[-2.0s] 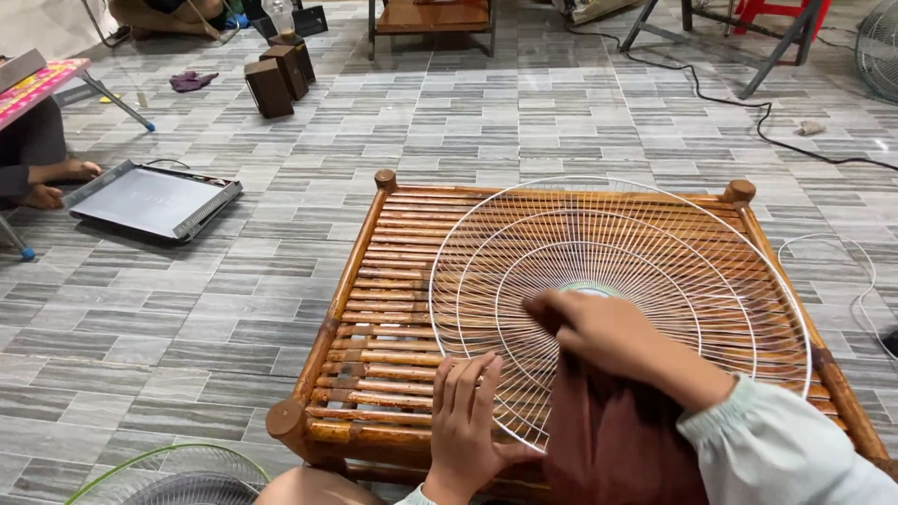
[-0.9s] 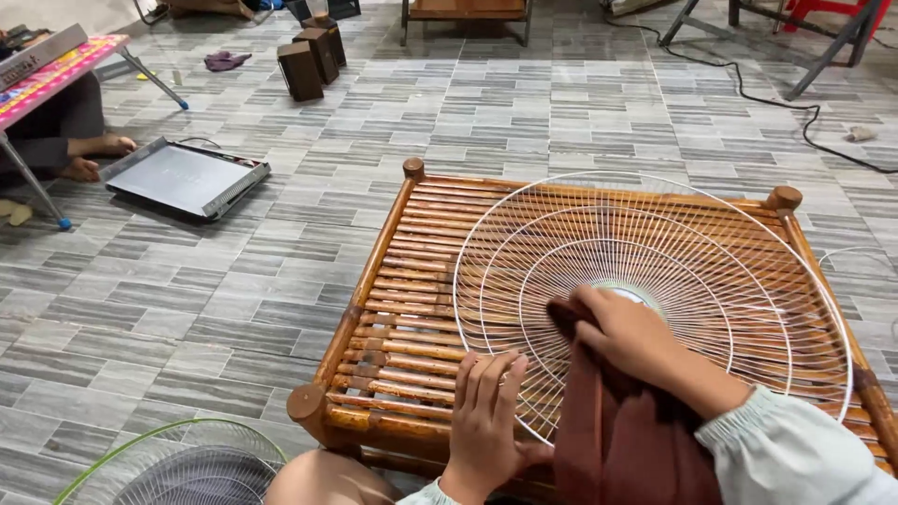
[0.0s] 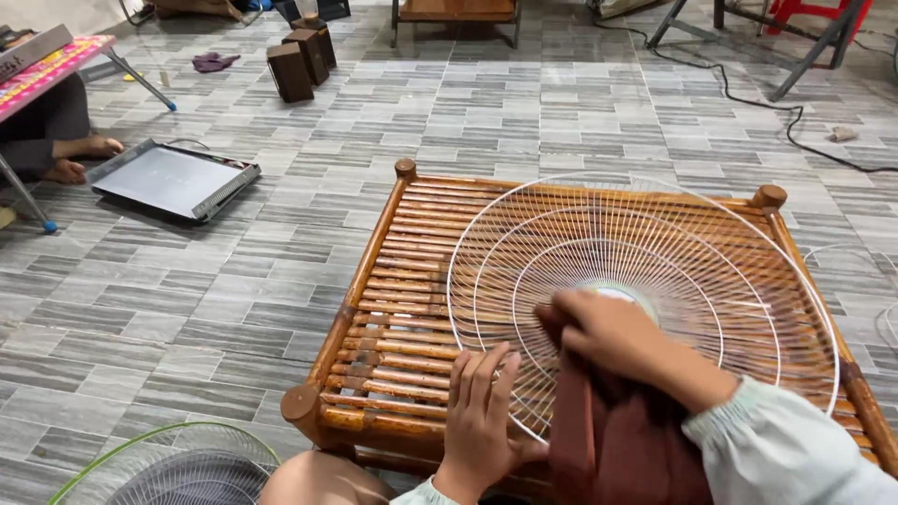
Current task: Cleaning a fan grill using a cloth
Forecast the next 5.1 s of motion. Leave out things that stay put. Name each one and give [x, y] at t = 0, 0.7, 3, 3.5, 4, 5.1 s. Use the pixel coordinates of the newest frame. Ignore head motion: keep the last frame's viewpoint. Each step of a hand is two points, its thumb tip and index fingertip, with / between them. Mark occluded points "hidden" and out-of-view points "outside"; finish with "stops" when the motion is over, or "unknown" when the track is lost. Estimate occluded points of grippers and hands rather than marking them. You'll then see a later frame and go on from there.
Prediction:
brown cloth: [617, 432] [615, 455] [609, 445] [600, 453] [649, 480] [621, 461]
left hand: [562, 443]/[519, 356] [547, 417]/[511, 356] [733, 428]/[733, 408] unknown
right hand: [568, 340]/[562, 324] [552, 367]/[514, 344] [537, 385]/[531, 382] [526, 385]/[521, 376] [525, 408]/[516, 388] [531, 393]/[535, 410]

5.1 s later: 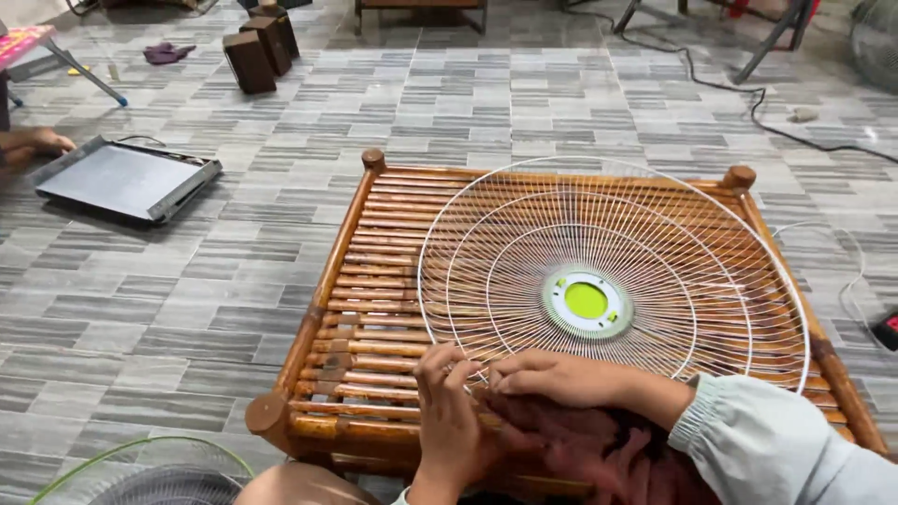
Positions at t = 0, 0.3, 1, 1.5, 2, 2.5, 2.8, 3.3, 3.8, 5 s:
white wire fan grill with green hub: [603, 295] [596, 294] [588, 286] [588, 279] [579, 282] [583, 284] [582, 279] [586, 284] [583, 274] [594, 279]
brown cloth: [596, 449] [586, 405] [583, 406] [581, 460] [587, 426] [604, 456] [587, 412] [602, 462] [584, 432] [647, 469]
left hand: [482, 393]/[477, 360] [496, 412]/[474, 387] [499, 404]/[482, 390] [490, 399]/[484, 395] [507, 403]/[484, 393] [525, 416]/[486, 396] [495, 397]/[484, 401] [515, 407]/[486, 396] [489, 389]/[483, 389] [534, 405]/[482, 391]
right hand: [505, 386]/[510, 403] [528, 310]/[535, 269] [530, 284]/[523, 269] [513, 416]/[516, 414] [544, 313]/[549, 307] [530, 413]/[548, 420] [539, 290]/[546, 280] [534, 420]/[529, 434] [531, 348]/[538, 324] [593, 443]/[585, 450]

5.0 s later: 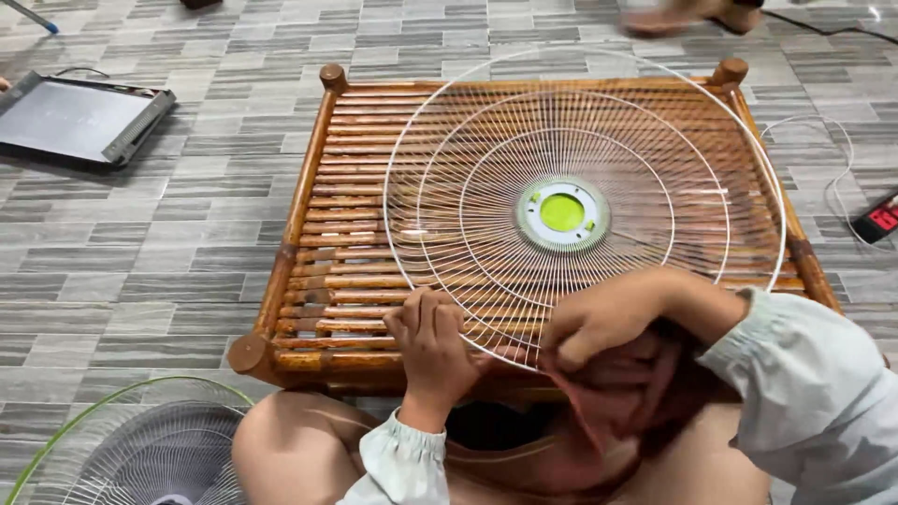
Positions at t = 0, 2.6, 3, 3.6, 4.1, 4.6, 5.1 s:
white wire fan grill with green hub: [575, 210] [557, 252] [554, 235] [543, 237] [537, 230] [535, 225] [539, 232]
brown cloth: [624, 393] hidden [670, 256] [602, 271] [586, 263] [586, 246] [564, 278]
left hand: [513, 340]/[462, 330] [402, 255]/[391, 259] [467, 280]/[446, 238] [470, 281]/[458, 244] [473, 285]/[465, 246] [462, 278]/[430, 241] [458, 278]/[437, 252]

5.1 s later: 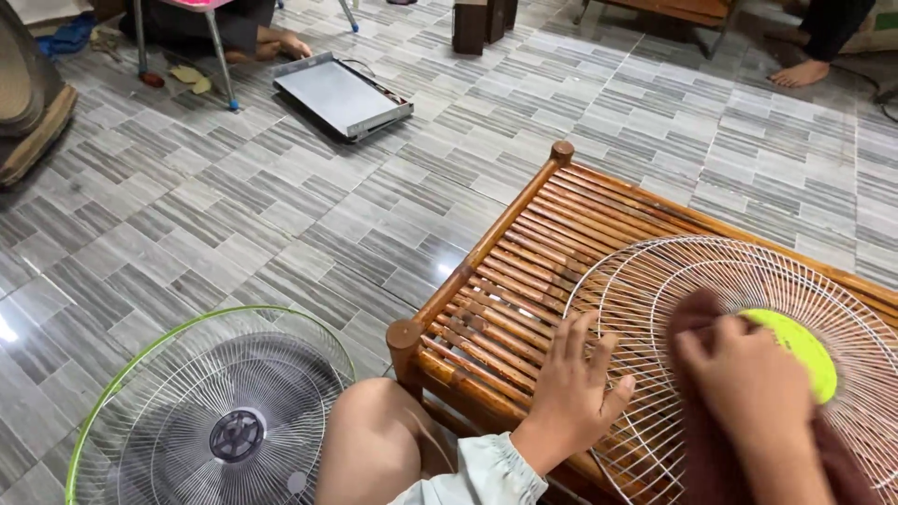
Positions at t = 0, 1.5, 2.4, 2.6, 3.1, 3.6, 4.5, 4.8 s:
white wire fan grill with green hub: [751, 376] [727, 356] [724, 326] [721, 326] [724, 319] [722, 325] [721, 314] [727, 308]
brown cloth: [723, 428] [671, 426] [687, 433] [678, 409] [694, 445] [680, 430] [705, 466] [697, 408]
left hand: [630, 371]/[614, 334] [591, 335]/[588, 307] [608, 372]/[615, 328] [603, 372]/[616, 329] [591, 379]/[617, 332] [589, 379]/[617, 333] [586, 378]/[622, 331] [592, 379]/[626, 333]
right hand: [686, 335]/[729, 351] [716, 312]/[742, 313] [706, 318]/[727, 312] [716, 293]/[744, 287] [707, 348]/[731, 337] [660, 366]/[708, 337] [699, 383]/[753, 365] [716, 313]/[762, 289]

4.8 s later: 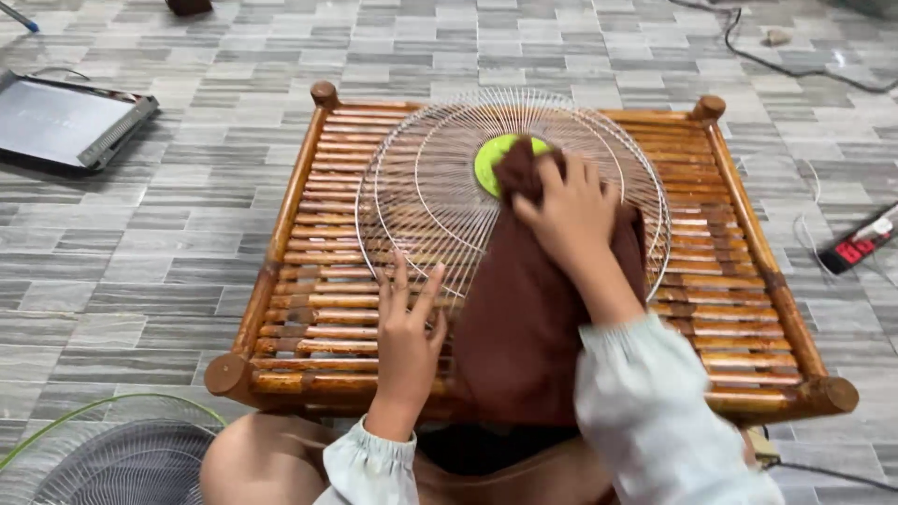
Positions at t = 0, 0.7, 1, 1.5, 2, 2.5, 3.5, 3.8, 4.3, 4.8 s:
white wire fan grill with green hub: [512, 203] [525, 214] [525, 214] [519, 218] [515, 209] [520, 236] [522, 233] [529, 241] stops
brown cloth: [533, 295] [557, 328] [543, 293] [565, 353] [547, 283] [548, 342] [532, 313] [551, 358] [536, 342] [542, 331]
left hand: [437, 318]/[442, 265] [439, 318]/[446, 269] [435, 332]/[440, 267] [511, 265]/[474, 225] [496, 275]/[487, 228] [457, 282]/[475, 253] [463, 283]/[468, 247] [456, 278]/[468, 244] [436, 283]/[459, 254] [476, 288]/[465, 250]
right hand: [517, 208]/[541, 170] [545, 260]/[559, 222] [536, 210]/[552, 178] [559, 314]/[582, 277] [531, 201]/[547, 171] [538, 289]/[557, 252] [537, 234]/[554, 202] [559, 315]/[576, 276] [544, 271]/[564, 235] [552, 238]/[575, 206]

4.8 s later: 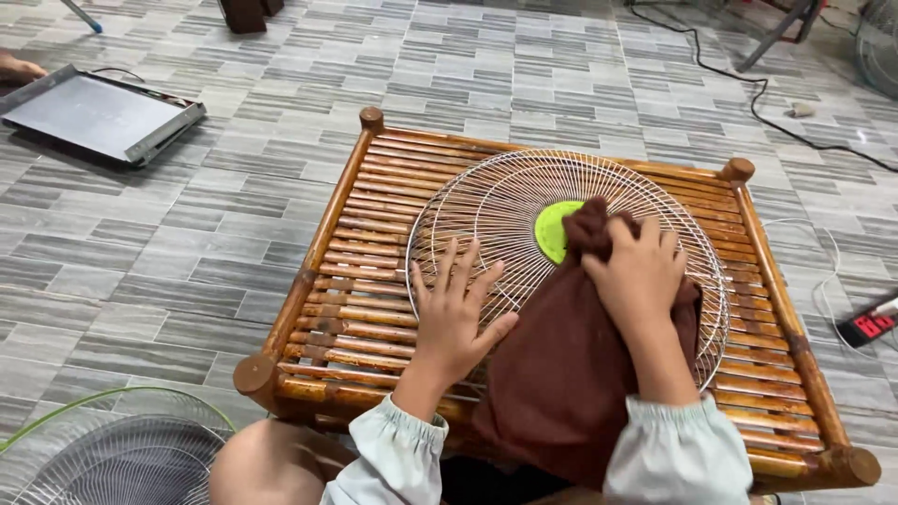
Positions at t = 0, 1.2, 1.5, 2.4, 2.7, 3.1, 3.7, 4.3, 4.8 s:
brown cloth: [568, 358] [590, 392] [579, 351] [588, 350] [617, 366] [589, 351] [595, 360] [615, 389] [562, 366]
left hand: [515, 308]/[505, 270] [504, 296]/[503, 261] [504, 297]/[503, 260] [507, 297]/[510, 262] [509, 300]/[514, 264] [497, 294]/[512, 259] [477, 297]/[502, 262] [480, 269]/[504, 243] [510, 305]/[500, 262]
right hand: [585, 267]/[610, 239] [607, 345]/[630, 317] [594, 258]/[618, 233] [616, 286]/[639, 259] [640, 350]/[659, 320] [615, 284]/[637, 259] [601, 285]/[618, 255] [630, 356]/[647, 319] [542, 279]/[554, 239]

